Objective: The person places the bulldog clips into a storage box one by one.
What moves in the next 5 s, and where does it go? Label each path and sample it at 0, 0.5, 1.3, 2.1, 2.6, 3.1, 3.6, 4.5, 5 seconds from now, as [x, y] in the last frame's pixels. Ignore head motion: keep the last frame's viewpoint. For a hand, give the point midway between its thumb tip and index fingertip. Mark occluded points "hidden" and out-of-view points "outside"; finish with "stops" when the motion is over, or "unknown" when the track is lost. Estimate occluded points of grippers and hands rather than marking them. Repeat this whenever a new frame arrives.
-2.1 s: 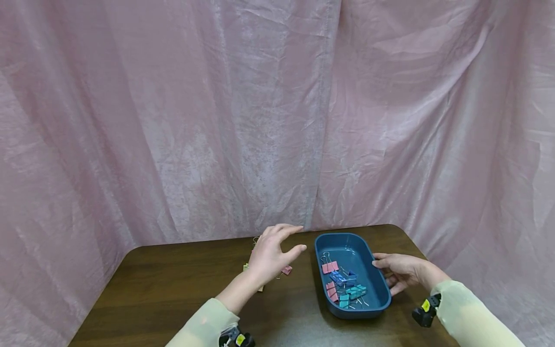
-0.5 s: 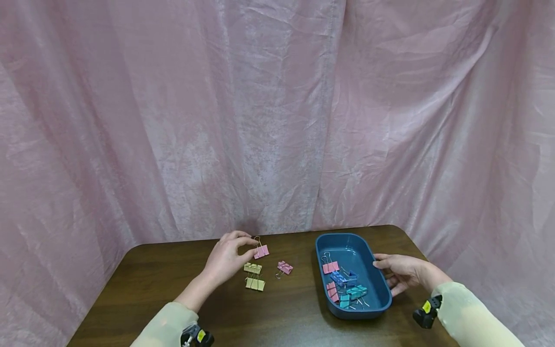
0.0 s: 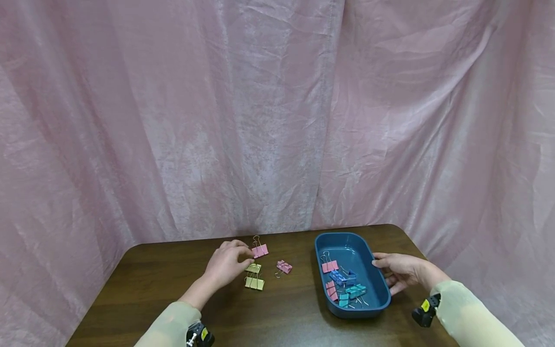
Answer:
yellow bulldog clip: [254, 283] [254, 283] [254, 283] [255, 285] [257, 287] [260, 282] [261, 277] [266, 273] [271, 265]
left hand: [251, 257] [251, 264] [253, 268] [253, 270] [253, 271] [255, 270] [257, 266] [261, 263] [266, 257]

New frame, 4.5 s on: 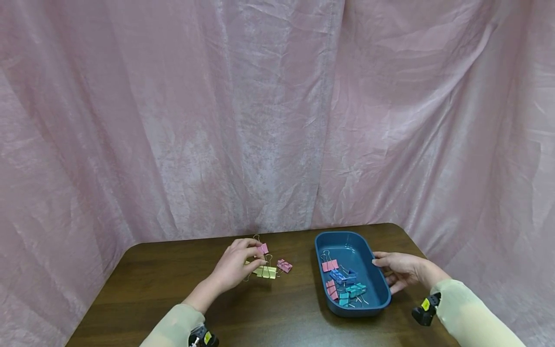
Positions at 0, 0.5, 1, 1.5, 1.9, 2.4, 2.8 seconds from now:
yellow bulldog clip: [266, 272] [271, 264] [277, 262] [283, 260] [291, 256] [299, 255] [305, 256]
left hand: [261, 262] [266, 256] [269, 254] [276, 252] [284, 248] [292, 248] [298, 247]

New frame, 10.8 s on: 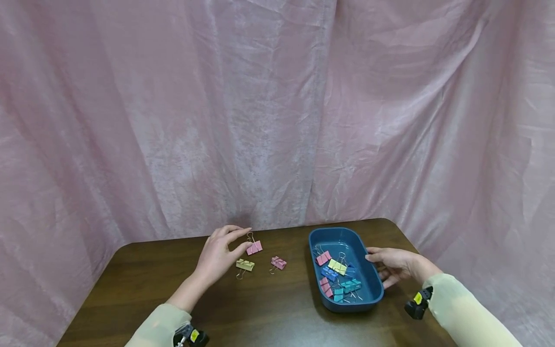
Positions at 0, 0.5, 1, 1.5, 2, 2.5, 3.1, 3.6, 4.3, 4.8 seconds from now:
left hand: [249, 236] [238, 242] [233, 246] [231, 251] [232, 260] [234, 263] stops

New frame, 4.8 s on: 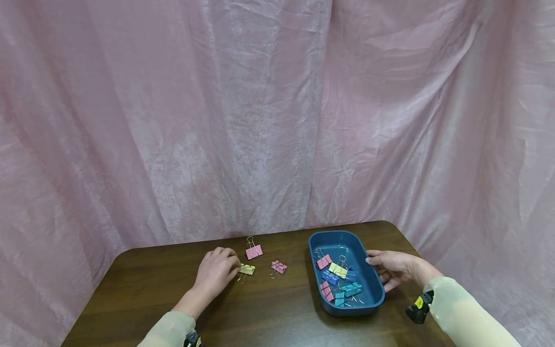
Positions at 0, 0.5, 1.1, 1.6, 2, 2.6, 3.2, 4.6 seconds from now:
yellow bulldog clip: [246, 269] [241, 272] [243, 266] [246, 264] [250, 259] [259, 255] [272, 254] [301, 257]
left hand: [237, 267] [234, 264] [236, 258] [239, 255] [242, 252] [250, 249] [264, 246] [294, 248]

